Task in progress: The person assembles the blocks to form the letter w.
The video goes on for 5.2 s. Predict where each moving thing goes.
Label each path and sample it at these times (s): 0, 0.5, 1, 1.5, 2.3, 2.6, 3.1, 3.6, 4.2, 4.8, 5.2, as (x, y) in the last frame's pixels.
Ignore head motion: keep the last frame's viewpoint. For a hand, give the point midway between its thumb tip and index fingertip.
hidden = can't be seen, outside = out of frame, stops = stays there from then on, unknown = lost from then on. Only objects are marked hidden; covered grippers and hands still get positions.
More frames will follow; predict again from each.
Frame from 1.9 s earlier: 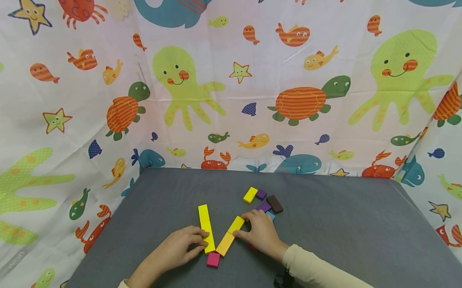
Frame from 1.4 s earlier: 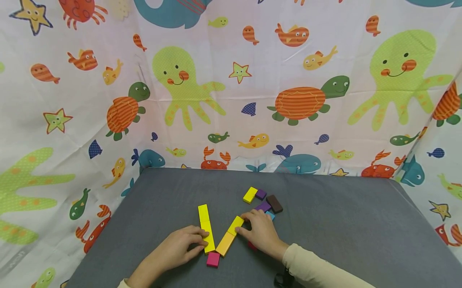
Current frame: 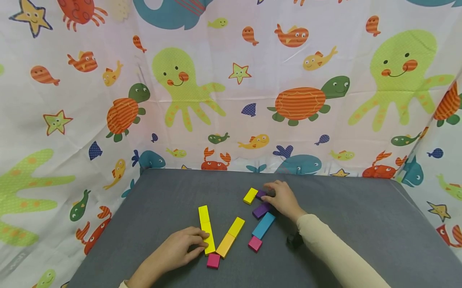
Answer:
small purple square block: (261, 194) (261, 194) (261, 195) (259, 196) (247, 207) (247, 210) (246, 213) stops
right hand: (264, 191) (263, 193) (262, 194) (260, 196) (249, 207) (248, 210) (248, 213) stops

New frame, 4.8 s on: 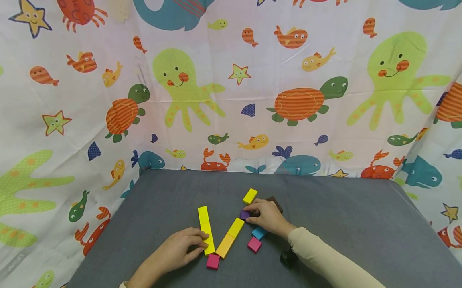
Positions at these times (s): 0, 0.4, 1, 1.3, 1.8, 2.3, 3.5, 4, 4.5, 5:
short yellow block: (250, 196) (250, 196) (250, 196) (250, 196) (249, 196) (249, 197) (252, 209) (255, 221) (253, 229) (252, 232)
right hand: (246, 214) (246, 215) (252, 201) (255, 196) (254, 197) (253, 198) (256, 209) (258, 221) (256, 229) (254, 231)

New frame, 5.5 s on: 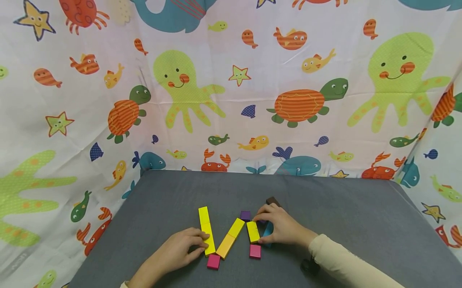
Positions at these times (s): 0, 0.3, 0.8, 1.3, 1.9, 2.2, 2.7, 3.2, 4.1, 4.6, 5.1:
right hand: (255, 230) (255, 230) (256, 232) (254, 232) (254, 231) (254, 230) (255, 229) (255, 228) (266, 217) (271, 217) (270, 221)

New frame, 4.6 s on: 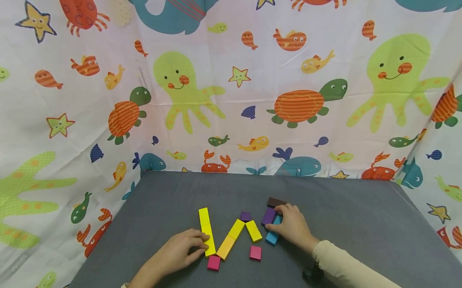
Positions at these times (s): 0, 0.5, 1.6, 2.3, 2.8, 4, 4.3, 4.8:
purple rectangular block: (269, 217) (268, 220) (264, 262) (264, 258) (264, 255) stops
long blue block: (274, 232) (276, 233) (279, 256) (281, 256) (286, 258) stops
right hand: (271, 218) (271, 221) (265, 259) (265, 254) stops

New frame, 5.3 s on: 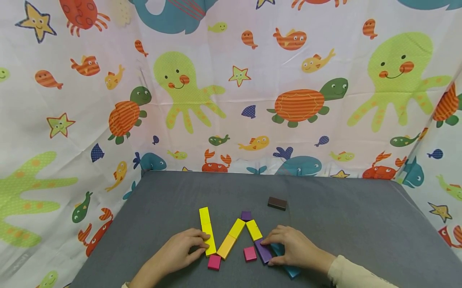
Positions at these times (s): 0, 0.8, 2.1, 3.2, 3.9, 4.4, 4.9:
pink square block: (250, 254) (249, 254) (280, 269) (275, 271) stops
right hand: (264, 252) (250, 255) (280, 269) (273, 272) (273, 271) (273, 270) (283, 247)

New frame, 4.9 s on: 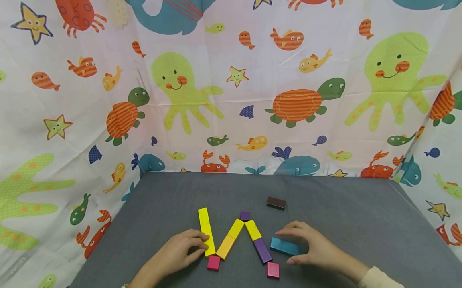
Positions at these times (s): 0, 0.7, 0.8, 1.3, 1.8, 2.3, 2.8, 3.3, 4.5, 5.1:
long blue block: (286, 247) (287, 248) (286, 247) (287, 247) (288, 248) (292, 255) (293, 256) (291, 253) (285, 246) (286, 247)
right hand: (282, 246) (288, 244) (288, 245) (289, 243) (289, 244) (292, 247) (293, 251) (292, 247) (287, 246) (287, 248)

